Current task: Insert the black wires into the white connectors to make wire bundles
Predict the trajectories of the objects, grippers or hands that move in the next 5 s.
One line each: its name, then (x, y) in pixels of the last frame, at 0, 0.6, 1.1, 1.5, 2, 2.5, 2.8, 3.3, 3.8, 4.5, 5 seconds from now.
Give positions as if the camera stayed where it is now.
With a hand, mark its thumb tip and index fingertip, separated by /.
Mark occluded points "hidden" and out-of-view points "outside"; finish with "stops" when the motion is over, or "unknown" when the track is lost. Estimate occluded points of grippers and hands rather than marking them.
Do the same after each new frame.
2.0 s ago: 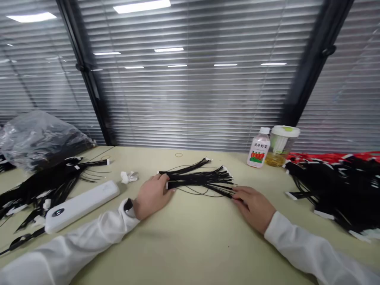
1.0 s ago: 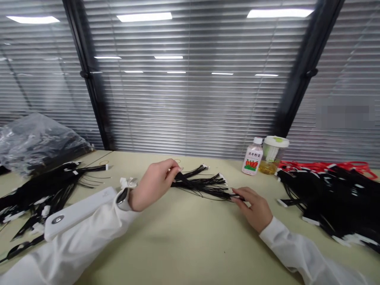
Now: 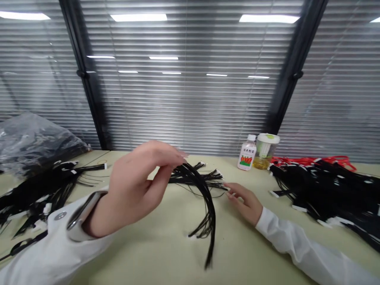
black wire bundle with white connectors: (205, 194) (214, 185) (217, 203) (217, 212) (218, 213) (220, 214) (216, 212) (217, 212) (218, 212) (221, 214) (221, 210)
left hand: (168, 168)/(183, 167) (182, 162)/(184, 156) (185, 194)/(185, 195) (182, 200)/(180, 201) (184, 201)/(181, 202) (184, 201)/(181, 201) (181, 194)/(180, 199) (181, 199)/(180, 200) (180, 199)/(180, 202) (207, 214)/(206, 204) (200, 199)/(196, 205)
right hand: (229, 196)/(223, 186) (212, 211)/(207, 218) (250, 217)/(242, 213) (260, 209)/(251, 206) (258, 237)/(272, 243) (259, 230)/(266, 228) (260, 249)/(269, 243) (260, 222)/(259, 216) (255, 217)/(252, 209) (255, 249)/(270, 247) (254, 220)/(255, 212)

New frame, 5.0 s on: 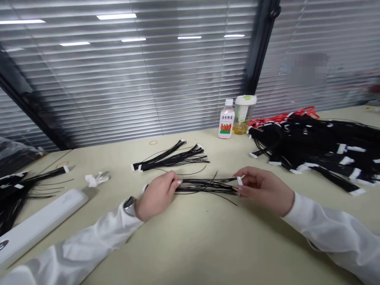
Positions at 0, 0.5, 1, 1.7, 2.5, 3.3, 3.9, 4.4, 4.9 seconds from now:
black wire bundle with white connectors: (202, 186) (200, 186) (199, 187) (197, 193) (198, 194) (196, 193) (202, 196) (204, 195) (205, 190)
left hand: (179, 180)/(176, 187) (176, 175)/(174, 183) (170, 166)/(167, 177) (166, 164)/(167, 170) (179, 180)/(182, 180) unknown
right hand: (235, 188)/(236, 179) (232, 187)/(233, 181) (235, 188)/(239, 186) (238, 202)/(237, 204) (241, 197)/(233, 195) (240, 195)/(238, 195) (241, 205)/(242, 211) (241, 221)/(245, 226) (250, 214)/(254, 218)

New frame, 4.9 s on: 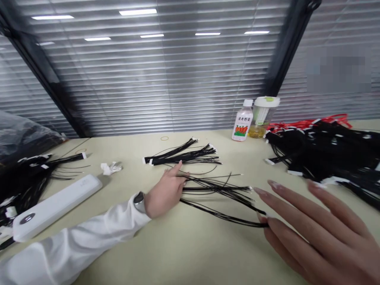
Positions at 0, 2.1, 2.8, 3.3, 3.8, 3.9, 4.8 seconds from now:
black wire bundle with white connectors: (217, 192) (203, 189) (207, 219) (205, 216) (204, 202) (204, 206) (213, 218)
left hand: (184, 185)/(191, 187) (175, 172)/(178, 178) (179, 176)/(182, 188) (177, 172)/(177, 187) (171, 170)/(173, 180) (172, 171)/(174, 181) (179, 175)/(181, 187)
right hand: (268, 224)/(273, 230) (274, 144)/(247, 156) (185, 175)/(191, 177) (189, 170)/(186, 165) (211, 179)/(215, 196) (205, 189)/(213, 203) (197, 192)/(201, 203)

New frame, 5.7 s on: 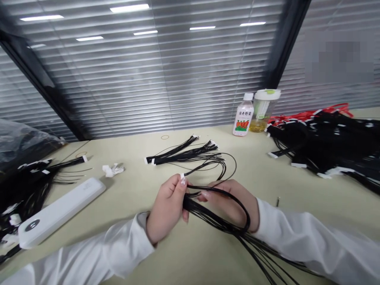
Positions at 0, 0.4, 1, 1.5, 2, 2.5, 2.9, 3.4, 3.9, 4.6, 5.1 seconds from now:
black wire bundle with white connectors: (223, 222) (226, 231) (225, 228) (228, 236) (223, 235) (225, 238) (226, 240) (223, 228) (215, 215) (213, 222) (213, 223)
left hand: (187, 178)/(190, 189) (190, 184)/(191, 193) (189, 183)/(190, 192) (191, 189)/(192, 198) (190, 183)/(190, 195) (192, 186)/(192, 197) (193, 187)/(192, 197) (190, 179)/(189, 193) (191, 177)/(191, 195) (196, 181)/(192, 199) (200, 185)/(195, 202)

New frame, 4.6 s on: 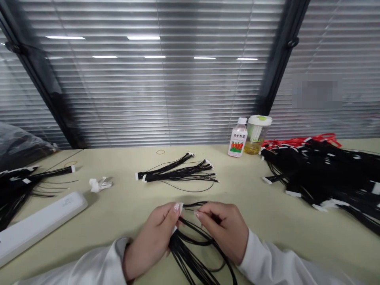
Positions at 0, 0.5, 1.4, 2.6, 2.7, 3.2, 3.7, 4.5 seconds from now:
black wire bundle with white connectors: (199, 257) (199, 259) (205, 267) (207, 271) (207, 266) (207, 267) (205, 270) (206, 276)
left hand: (184, 205)/(179, 226) (188, 210)/(182, 231) (178, 199)/(175, 218) (183, 205)/(178, 224) (182, 204)/(178, 222) (183, 205)/(179, 224) (183, 206)/(179, 226) (188, 211)/(181, 231)
right hand: (198, 214)/(199, 225) (199, 218)/(192, 225) (194, 233)/(219, 251) (213, 220)/(214, 228) (223, 201)/(224, 205) (255, 156)/(255, 144) (196, 213)/(199, 227) (199, 222)/(198, 216)

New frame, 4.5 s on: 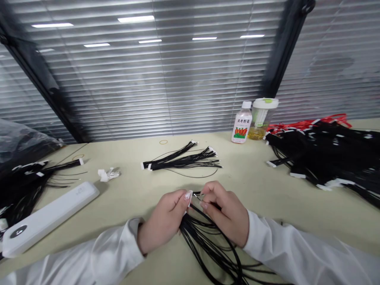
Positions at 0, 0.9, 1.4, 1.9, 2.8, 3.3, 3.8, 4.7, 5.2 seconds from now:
black wire bundle with white connectors: (214, 249) (216, 255) (217, 257) (218, 262) (218, 261) (219, 263) (218, 257) (217, 253) (214, 242)
left hand: (194, 194)/(188, 212) (196, 200)/(190, 217) (197, 201)/(191, 218) (197, 206)/(189, 221) (195, 202)/(189, 217) (196, 206)/(189, 220) (195, 207)/(187, 221) (195, 202)/(188, 217) (189, 189)/(186, 206)
right hand: (205, 204)/(204, 199) (206, 205)/(200, 194) (206, 206)/(203, 203) (206, 210)/(206, 213) (208, 208)/(203, 203) (202, 218)/(196, 216) (205, 209)/(204, 213) (202, 203)/(205, 207) (212, 179)/(214, 180)

